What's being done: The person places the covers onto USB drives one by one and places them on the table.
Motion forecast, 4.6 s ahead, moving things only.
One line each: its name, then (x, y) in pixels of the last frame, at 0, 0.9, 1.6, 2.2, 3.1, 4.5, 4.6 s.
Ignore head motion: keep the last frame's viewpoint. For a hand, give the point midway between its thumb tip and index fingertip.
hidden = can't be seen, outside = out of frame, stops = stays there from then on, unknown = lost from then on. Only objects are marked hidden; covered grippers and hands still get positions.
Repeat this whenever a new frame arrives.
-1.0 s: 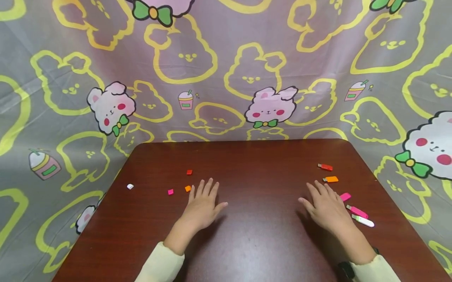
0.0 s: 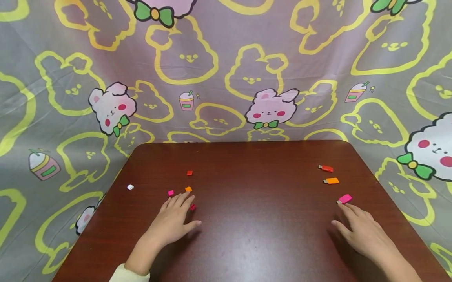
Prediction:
black USB cap: (179, 228) (179, 228) (179, 228) (179, 228) (194, 223) (228, 217) (231, 216)
black USB drive: hidden hidden (369, 252) (369, 252) (355, 247) (302, 229) (298, 228)
left hand: (197, 210) (176, 232) (174, 233) (178, 232) (193, 226) (231, 220) (233, 219)
right hand: (336, 214) (352, 244) (363, 256) (366, 256) (353, 250) (300, 232) (296, 231)

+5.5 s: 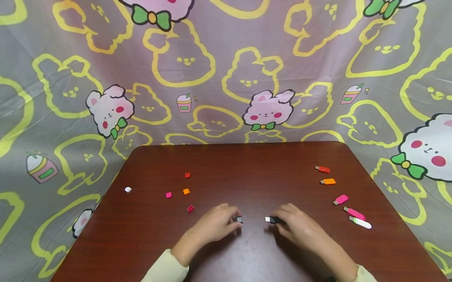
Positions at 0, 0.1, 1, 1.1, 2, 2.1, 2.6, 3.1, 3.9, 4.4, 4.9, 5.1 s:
black USB cap: (239, 219) (240, 219) (245, 219) (246, 219) (249, 220) (249, 221) (250, 220) (251, 220) (251, 219) (253, 218) (254, 221) (254, 223)
black USB drive: (276, 220) (275, 219) (264, 220) (263, 220) (263, 221) (263, 221) (263, 221) (261, 221) (259, 221) (261, 219) (261, 221) (261, 224)
left hand: (240, 223) (241, 223) (246, 223) (246, 223) (250, 224) (250, 224) (251, 222) (253, 223) (254, 221) (253, 222) (252, 224) (252, 226)
right hand: (274, 223) (272, 222) (262, 221) (262, 222) (260, 223) (261, 223) (261, 223) (259, 222) (258, 220) (259, 221) (262, 225) (263, 227)

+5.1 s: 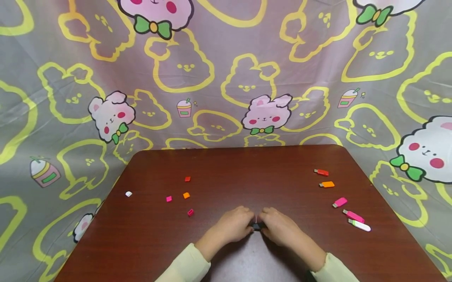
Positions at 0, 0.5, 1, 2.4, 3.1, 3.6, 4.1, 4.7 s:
left hand: (252, 229) (251, 230) (248, 225) (204, 212) (178, 201) (163, 197) (150, 194) (136, 192)
right hand: (263, 229) (261, 232) (262, 227) (306, 220) (335, 222) (351, 226) (360, 229) (363, 230)

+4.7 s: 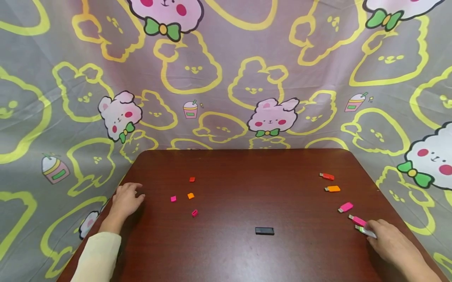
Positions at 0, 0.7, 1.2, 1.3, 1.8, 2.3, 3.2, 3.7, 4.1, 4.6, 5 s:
white USB cap: hidden (133, 192) (133, 193) (134, 192) (134, 191) (136, 189) (165, 189) (181, 194) (191, 198) (203, 203) (209, 206)
white USB drive with green stripe: (367, 232) (366, 234) (367, 235) (366, 235) (363, 233) (356, 231) (347, 229) (342, 229) (334, 227) (324, 225) (319, 225)
left hand: (141, 192) (129, 191) (130, 191) (130, 191) (131, 192) (136, 190) (168, 191) (183, 197) (193, 201) (205, 206) (211, 209)
right hand: (370, 237) (368, 238) (368, 239) (367, 238) (363, 237) (357, 236) (347, 233) (342, 233) (336, 232) (324, 229) (319, 229)

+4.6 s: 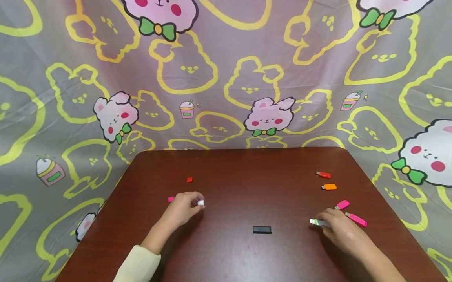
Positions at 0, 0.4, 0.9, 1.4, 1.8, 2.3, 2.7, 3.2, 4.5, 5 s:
white USB cap: (201, 203) (207, 206) (214, 206) (223, 207) (231, 207) (241, 209) (246, 209) (250, 211) (252, 212) (254, 211)
white USB drive with green stripe: (320, 222) (315, 222) (308, 220) (300, 219) (294, 216) (283, 215) (278, 213) (269, 212) (264, 212) (264, 212)
left hand: (203, 206) (209, 208) (217, 210) (226, 210) (233, 210) (243, 211) (248, 212) (252, 213) (256, 215) (258, 213)
right hand: (320, 226) (316, 226) (309, 224) (299, 221) (294, 219) (283, 217) (278, 216) (269, 214) (265, 215) (264, 214)

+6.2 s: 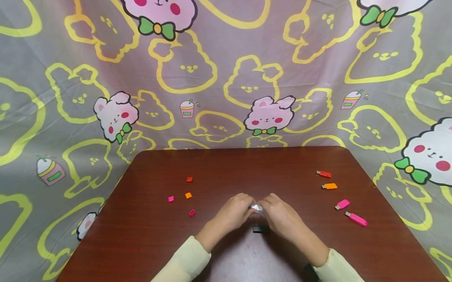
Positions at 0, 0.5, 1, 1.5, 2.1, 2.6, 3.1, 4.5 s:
left hand: (257, 209) (253, 216) (253, 216) (244, 213) (216, 207) (199, 207) (191, 210) (191, 215)
right hand: (261, 209) (264, 215) (262, 217) (270, 214) (294, 209) (314, 209) (333, 213) (355, 220)

